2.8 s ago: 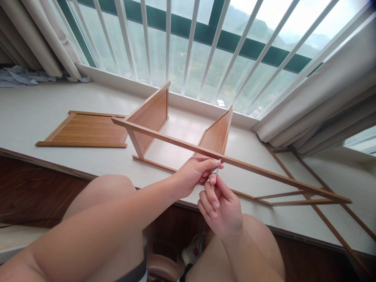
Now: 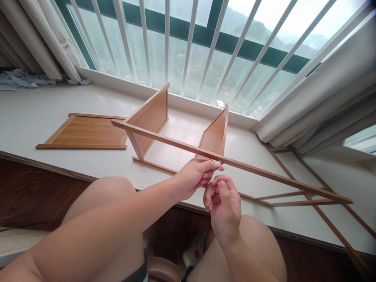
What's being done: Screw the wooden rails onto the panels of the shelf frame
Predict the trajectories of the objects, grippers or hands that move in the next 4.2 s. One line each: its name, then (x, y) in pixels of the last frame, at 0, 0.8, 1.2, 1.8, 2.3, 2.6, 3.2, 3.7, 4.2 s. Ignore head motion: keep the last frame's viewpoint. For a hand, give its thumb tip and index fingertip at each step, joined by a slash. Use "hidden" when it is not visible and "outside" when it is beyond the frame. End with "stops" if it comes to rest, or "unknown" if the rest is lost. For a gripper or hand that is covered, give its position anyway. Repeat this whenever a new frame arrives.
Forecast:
right hand: (223, 183)/(214, 185) (224, 177)/(216, 186) (223, 178)/(217, 186) (220, 177)/(219, 188) (223, 176)/(215, 190) (221, 177)/(216, 193) (227, 180)/(220, 192) (227, 181)/(218, 193) (228, 183)/(216, 193)

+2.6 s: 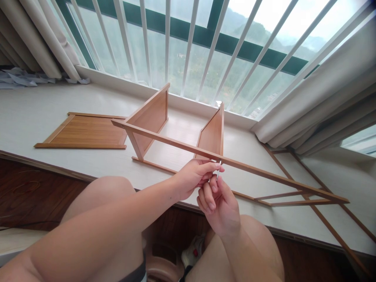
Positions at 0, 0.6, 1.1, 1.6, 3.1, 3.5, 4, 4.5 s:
right hand: (220, 177)/(215, 193) (227, 180)/(219, 192) (227, 181)/(218, 192) (227, 183)/(216, 193) (224, 180)/(216, 192) (226, 181)/(216, 192) stops

